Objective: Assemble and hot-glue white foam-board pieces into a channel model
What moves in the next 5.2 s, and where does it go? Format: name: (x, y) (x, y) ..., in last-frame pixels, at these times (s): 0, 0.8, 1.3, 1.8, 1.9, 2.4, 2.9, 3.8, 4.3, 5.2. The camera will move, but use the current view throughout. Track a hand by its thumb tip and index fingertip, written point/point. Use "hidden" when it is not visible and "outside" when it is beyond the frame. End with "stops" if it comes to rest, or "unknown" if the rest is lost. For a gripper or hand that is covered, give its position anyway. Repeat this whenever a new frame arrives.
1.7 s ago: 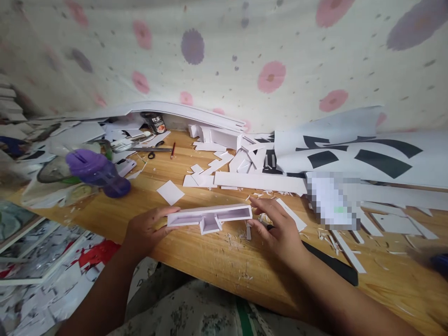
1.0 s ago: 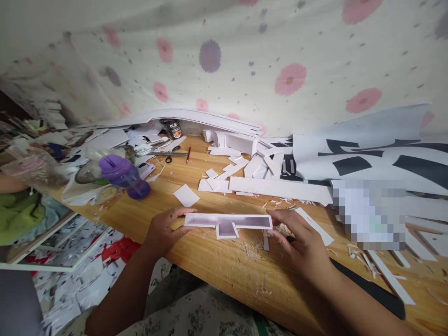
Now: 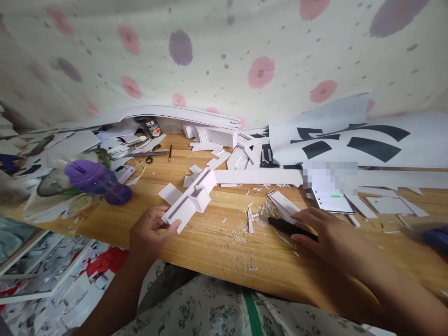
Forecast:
white foam-board channel model: (192, 200) (201, 222) (218, 223) (236, 224) (237, 224) (236, 224) (238, 225) (230, 234) (235, 232) (238, 231)
flat white foam-board cover with tab: (218, 161) (218, 161) (218, 161) (218, 161) (218, 161) (217, 159) (202, 145) (233, 225) (237, 214) (237, 221)
black utility knife: (295, 231) (267, 241) (300, 222) hidden hidden hidden (293, 224) stops
left hand: (176, 218)/(168, 217) (187, 205)/(204, 194) (204, 222)/(207, 206) (195, 198)/(197, 188) (187, 184)/(191, 179) (210, 166)/(206, 161) (184, 155)/(185, 150) (194, 233)/(193, 220) (198, 219)/(197, 209) (198, 228)/(200, 220)
right hand: (296, 230)/(291, 218) (281, 247)/(265, 235) (297, 226)/(294, 212) (269, 226)/(259, 222) (270, 226)/(259, 219) (268, 224)/(262, 204) (275, 212)/(270, 200) (268, 239)/(268, 222) (272, 224)/(275, 213) (276, 228)/(277, 223)

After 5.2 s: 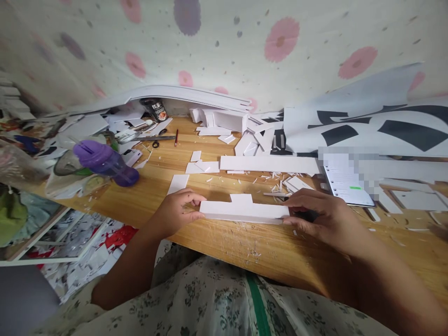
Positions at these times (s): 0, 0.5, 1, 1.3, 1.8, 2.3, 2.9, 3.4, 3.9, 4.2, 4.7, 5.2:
left hand: (202, 212)/(205, 205) (202, 210)/(205, 204) (202, 209)/(206, 204) (204, 209)/(206, 203) (204, 211)/(206, 202) (203, 216)/(208, 198) (220, 209)/(223, 209) (224, 210)/(227, 210) (223, 211)/(226, 213) (225, 211)/(229, 208) stops
right hand: (285, 217)/(286, 212) (286, 217)/(282, 209) (283, 217)/(276, 207) (280, 216)/(278, 208) (281, 217)/(275, 206) (282, 215)/(277, 208) (283, 216)/(284, 214) (287, 216)/(279, 211) (253, 214)/(259, 212) (251, 214)/(260, 212) (248, 212)/(252, 201) (243, 193)/(244, 197)

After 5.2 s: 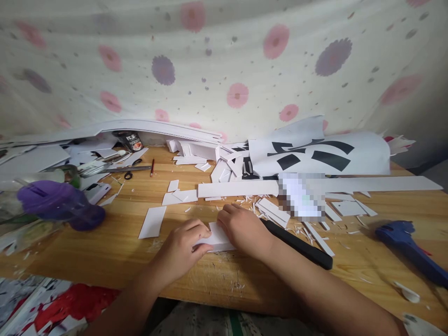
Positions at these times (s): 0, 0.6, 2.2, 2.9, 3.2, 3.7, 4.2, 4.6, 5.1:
white foam-board channel model: (220, 247) (219, 247) (218, 234) (218, 234) (218, 234) (215, 231) stops
flat white foam-board cover with tab: (218, 236) (217, 235) (179, 190) (166, 212) (175, 226) (186, 221) (176, 215) (167, 228) (170, 223)
blue hot glue gun: (407, 245) (407, 245) (371, 214) (270, 238) (238, 246) (233, 246) (232, 245) (232, 244) (236, 246)
left hand: (207, 243)/(207, 243) (206, 242)/(209, 241) (173, 217)/(176, 206) (162, 238)/(161, 222) (177, 255)/(171, 229) (184, 261)/(174, 225) (171, 250)/(163, 224) (166, 251)/(164, 237) (187, 253)/(184, 246)
right hand: (221, 220)/(222, 225) (222, 222)/(221, 225) (333, 228)/(328, 216) unknown

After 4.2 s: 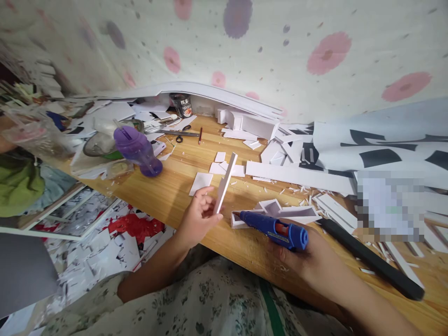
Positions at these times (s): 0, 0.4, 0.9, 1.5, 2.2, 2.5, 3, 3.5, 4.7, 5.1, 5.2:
flat white foam-board cover with tab: (225, 185) (215, 194) (217, 191) stops
blue hot glue gun: (276, 230) (275, 229) (282, 233) (339, 254) (339, 254) (335, 246) (332, 242) (359, 246) (358, 261) (388, 266) (399, 267)
left hand: (220, 215)/(215, 190) (214, 214)/(214, 201) (234, 222)/(233, 215) (224, 219)/(236, 211) (223, 218)/(236, 211) (223, 217)/(236, 210) stops
right hand: (271, 240)/(269, 240) (273, 240)/(269, 241) (280, 243)/(272, 242) (322, 263)/(317, 250) (323, 267)/(325, 270) (314, 255)/(313, 255) (313, 252)/(311, 253) (330, 252)/(333, 254) (343, 268)/(342, 271) unknown

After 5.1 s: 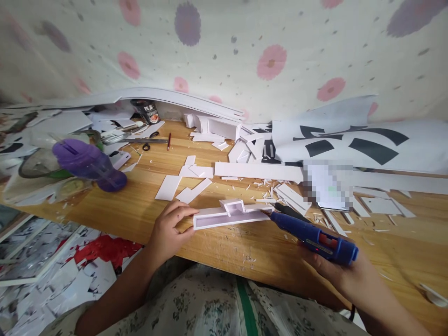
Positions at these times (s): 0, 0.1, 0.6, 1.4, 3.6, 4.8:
white foam-board channel model: (233, 215) (233, 214) (233, 215) (233, 215) (236, 182) (239, 183)
blue hot glue gun: (321, 237) (328, 237) (326, 237) (330, 248) (283, 236) (264, 231)
left hand: (190, 220)/(198, 212) (190, 220)/(199, 212) (189, 219)/(198, 212) (190, 221)/(198, 213) (206, 201)/(205, 189) (208, 199)/(213, 191)

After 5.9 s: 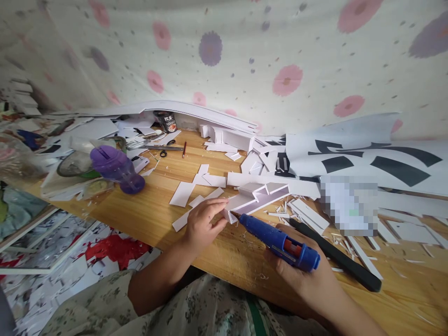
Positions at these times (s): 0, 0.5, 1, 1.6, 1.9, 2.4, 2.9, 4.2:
white foam-board channel model: (258, 201) (258, 203) (258, 208) (255, 221) (254, 221) (252, 220) (252, 220) (252, 214)
blue hot glue gun: (280, 243) (282, 246) (301, 266) (319, 277) (315, 276) (310, 272) (309, 270) (319, 269)
left hand: (223, 213)/(230, 205) (223, 213)/(230, 206) (223, 220)/(226, 209) (220, 230)/(223, 220) (219, 230)/(221, 219) (219, 229)/(220, 218) (219, 229)/(221, 218) (213, 227)/(217, 217)
right hand: (269, 251)/(280, 261) (276, 254)/(284, 264) (297, 276)/(295, 270) (316, 290)/(312, 287) (313, 290)/(310, 287) (308, 286)/(310, 286) (307, 286)/(311, 284) (298, 271)/(305, 279)

